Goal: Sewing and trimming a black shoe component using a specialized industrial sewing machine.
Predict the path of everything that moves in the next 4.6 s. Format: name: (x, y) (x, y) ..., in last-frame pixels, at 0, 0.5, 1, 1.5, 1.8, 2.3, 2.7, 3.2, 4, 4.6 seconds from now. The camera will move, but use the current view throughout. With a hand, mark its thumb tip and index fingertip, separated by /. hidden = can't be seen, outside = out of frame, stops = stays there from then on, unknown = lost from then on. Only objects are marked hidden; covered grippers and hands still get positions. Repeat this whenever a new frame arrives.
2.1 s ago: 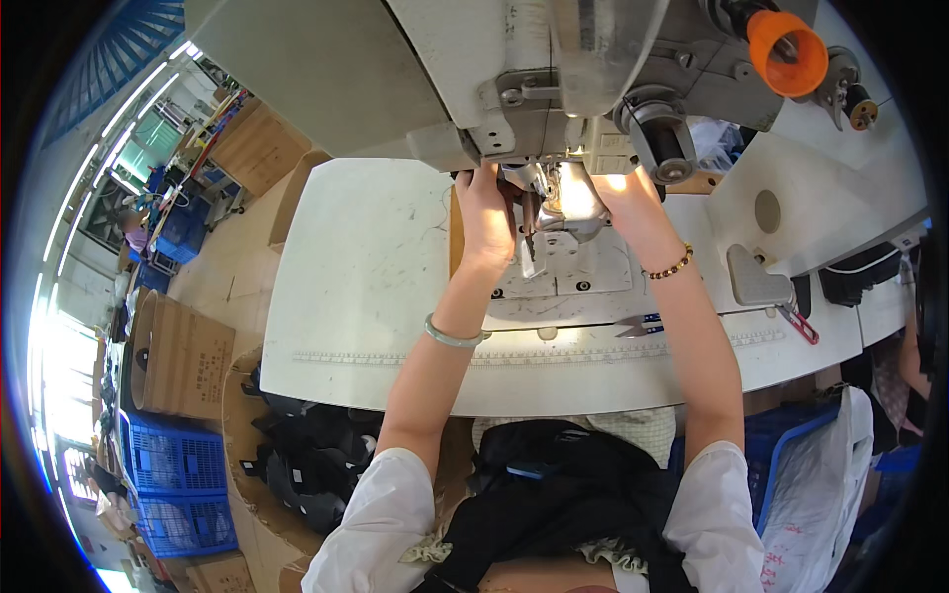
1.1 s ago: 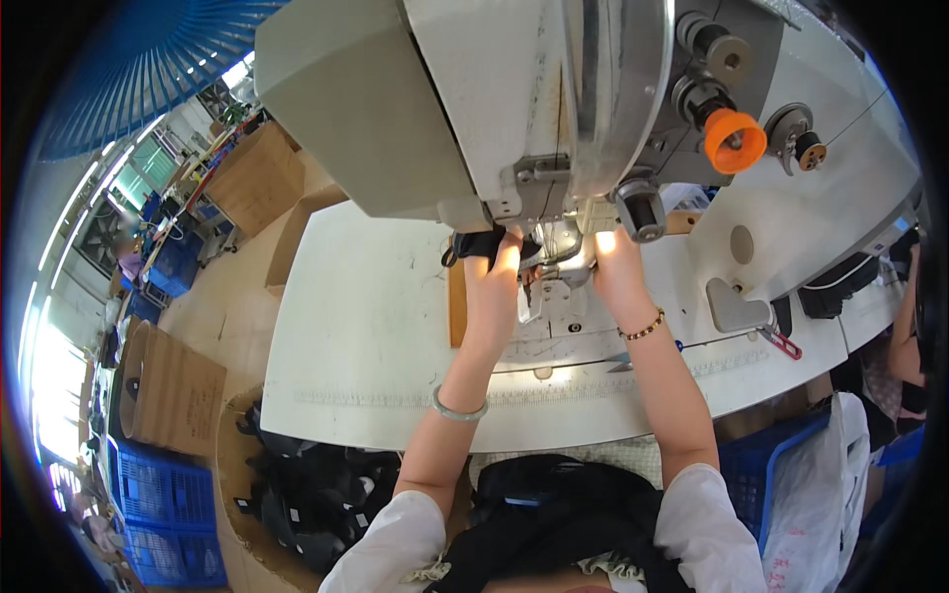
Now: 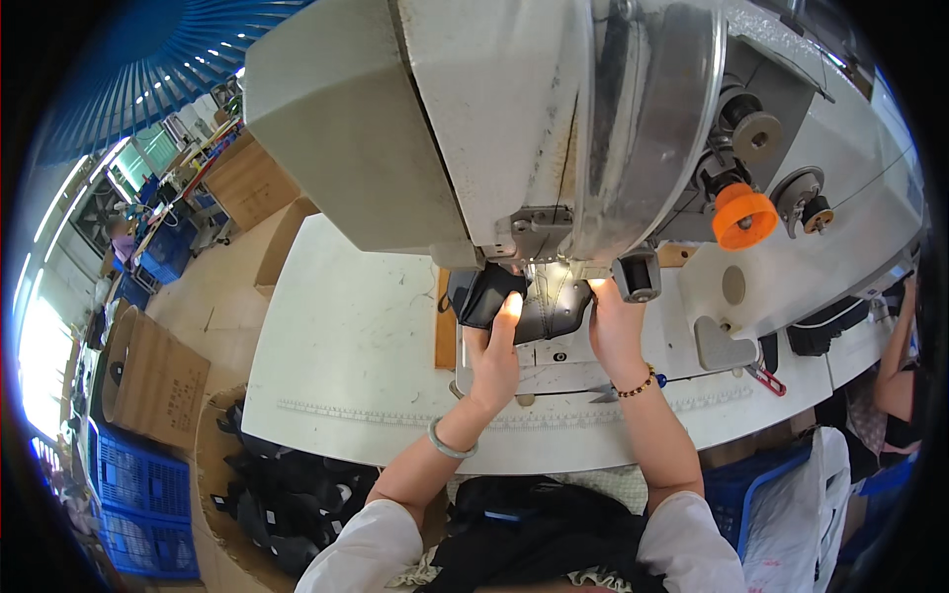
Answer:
right hand: (591, 263)/(590, 282) (589, 269)/(598, 293) (589, 272)/(598, 295) (591, 283)/(599, 284) (588, 270)/(590, 288) (590, 271)/(591, 285) (590, 271)/(585, 287) (590, 270)/(583, 284) (587, 268)/(584, 265) (580, 277)/(584, 279)

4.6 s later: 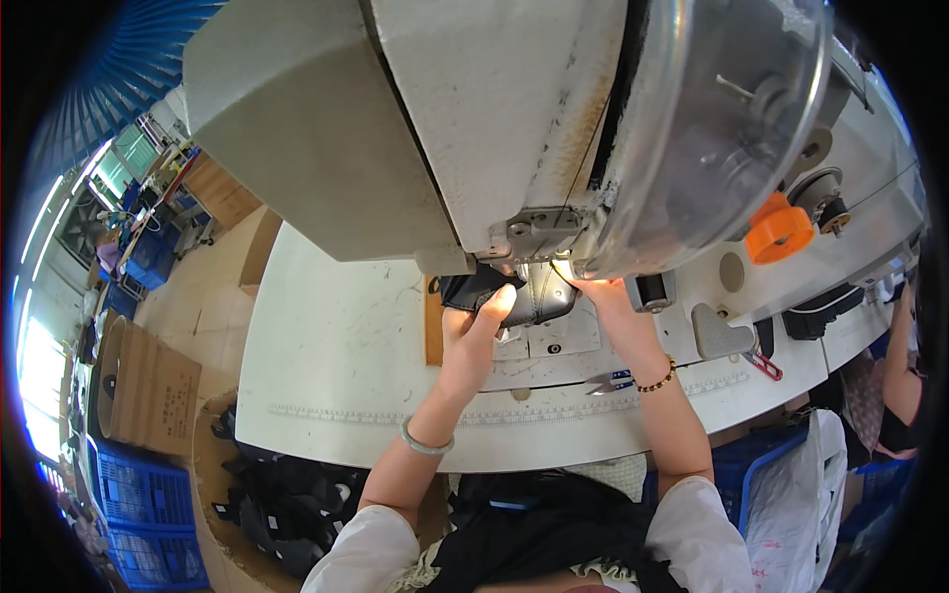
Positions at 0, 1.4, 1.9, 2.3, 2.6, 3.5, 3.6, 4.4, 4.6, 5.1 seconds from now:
black leather shoe upper: (519, 292) (517, 282) (517, 280) stops
left hand: (505, 292)/(509, 282) (498, 282)/(503, 270) (496, 282)/(507, 278) (490, 269)/(499, 278) (492, 269)/(497, 272) (500, 259)/(511, 261) (500, 258)/(511, 263) (498, 258)/(506, 267) (499, 263)/(504, 262) (497, 263)/(498, 258)
right hand: (574, 269)/(577, 270) (585, 265)/(575, 242) (587, 269)/(580, 238) (583, 268)/(575, 252) (578, 257)/(574, 248) (571, 277)/(564, 256) (571, 275)/(563, 256) (582, 284)/(563, 256) (570, 286)/(564, 259) (561, 273)/(579, 277)

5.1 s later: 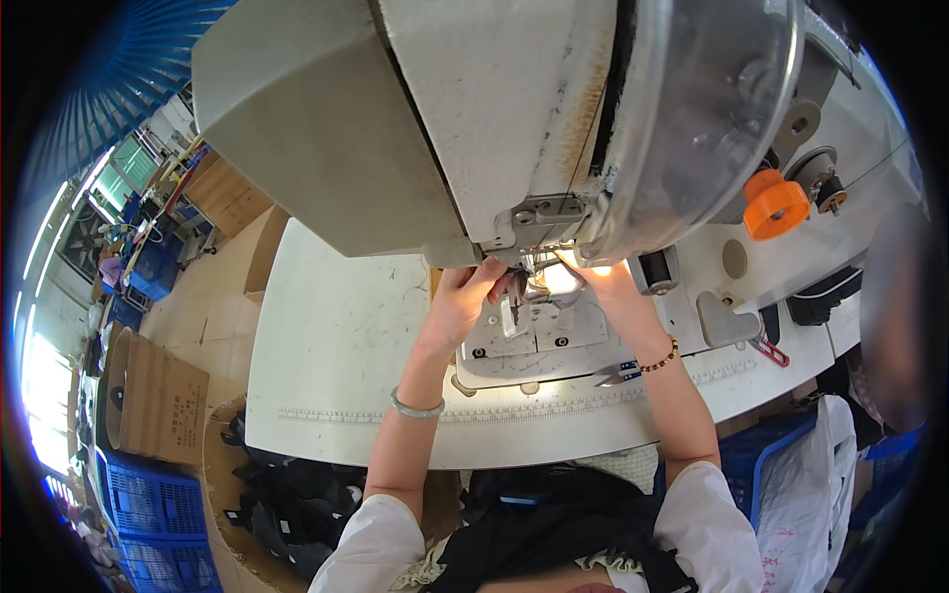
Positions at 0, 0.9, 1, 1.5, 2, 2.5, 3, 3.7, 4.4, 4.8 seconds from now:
black leather shoe upper: (522, 268) (374, 321) (383, 343) (465, 465) (492, 459) (490, 458) (491, 461) (446, 471) (252, 239) hidden
blue thread snips: (623, 372) (623, 372) (623, 372) (623, 372) (615, 367) (585, 389) (553, 366) (626, 368) (650, 361) (624, 344)
left hand: (500, 258)/(502, 253) (359, 357)/(357, 336) (356, 374)/(353, 355) (439, 390)/(451, 320) (495, 367)/(496, 350) (499, 358)/(497, 352) (498, 352)/(496, 357) (379, 410)/(369, 392) (205, 301)/(213, 284) (281, 478)/(286, 485)
right hand: (564, 266)/(583, 269) (474, 356)/(448, 320) (459, 358)/(426, 322) (496, 403)/(514, 418) (635, 375)/(627, 358) (598, 380)/(583, 345) (572, 371)/(553, 343) (624, 372)/(623, 343) (645, 364)/(651, 343) (627, 327)/(638, 287)

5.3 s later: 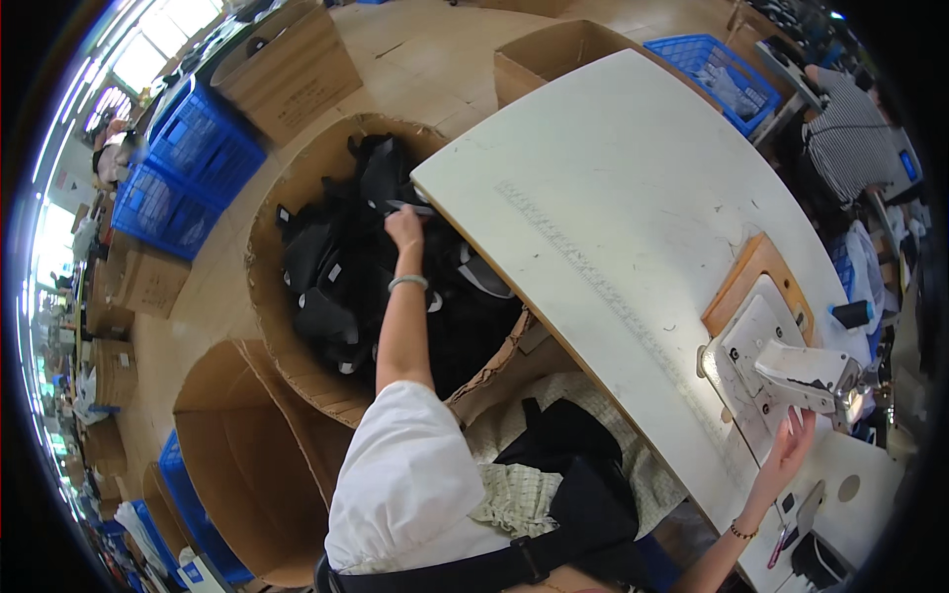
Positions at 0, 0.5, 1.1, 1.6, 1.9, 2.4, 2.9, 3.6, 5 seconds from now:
black leather shoe upper: (417, 213) (272, 138) (651, 207) (773, 261) (712, 226) (726, 233) (754, 226) (794, 282) (816, 270)
left hand: (401, 210)/(402, 217) (204, 167)/(218, 169) (586, 66)/(600, 81) (752, 148)/(753, 182) (767, 121)/(777, 142) (663, 278)/(648, 277) (707, 319)/(717, 366) (771, 317)/(774, 327) (846, 273)/(845, 277)
right hand: (785, 422)/(808, 405) (758, 423)/(769, 408) (727, 391)/(789, 350) (723, 335)/(795, 303) (757, 286)/(767, 274) (746, 310)/(753, 304) (764, 261)/(746, 289) (807, 384)/(774, 383) (844, 331)/(859, 320)

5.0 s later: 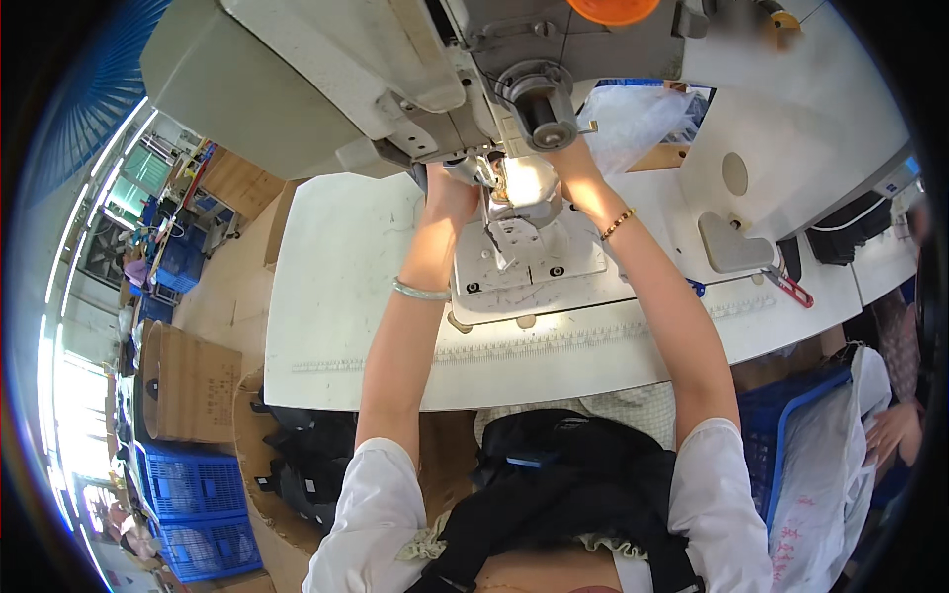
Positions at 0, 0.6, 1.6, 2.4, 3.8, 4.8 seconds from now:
black leather shoe upper: (423, 175) (424, 178) (457, 205) (453, 217) (456, 235) (451, 225)
left hand: (451, 130)/(471, 122) (451, 152)/(472, 144) (448, 190)/(473, 184) (473, 207)/(489, 229) (460, 222)/(471, 206) (470, 226)/(466, 207)
right hand: (514, 145)/(522, 113) (562, 153)/(535, 141) (570, 196)/(552, 184) (571, 197)/(554, 181) (575, 213)/(560, 197) (575, 212)/(557, 196)

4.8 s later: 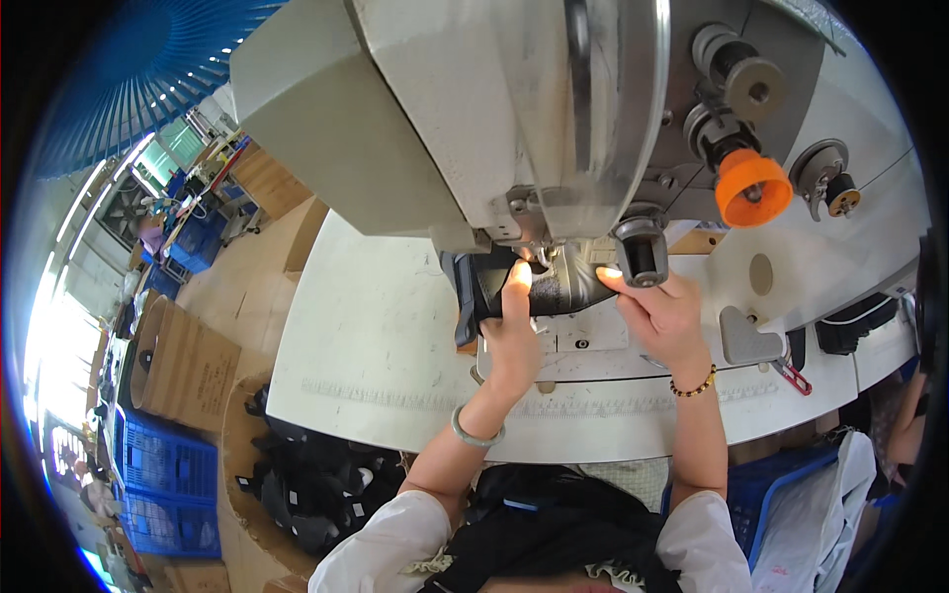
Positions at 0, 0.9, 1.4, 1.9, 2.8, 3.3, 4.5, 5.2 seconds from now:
black leather shoe upper: (504, 288) (511, 286) (513, 286) (514, 278) (514, 279) (506, 274) (490, 269) (481, 263)
left hand: (521, 290)/(519, 270) (522, 276)/(527, 274) (517, 277)/(526, 255) (519, 272)/(525, 248) (524, 269)/(537, 272) (516, 265)/(529, 256) (513, 241)/(536, 263) (512, 243)/(530, 253)
right hand: (621, 295)/(610, 280) (622, 294)/(613, 282) (619, 293)/(609, 281) (616, 286)/(612, 268) (616, 287)/(614, 279) (623, 284)/(622, 277) (631, 271)/(633, 274) (616, 252)/(629, 228)

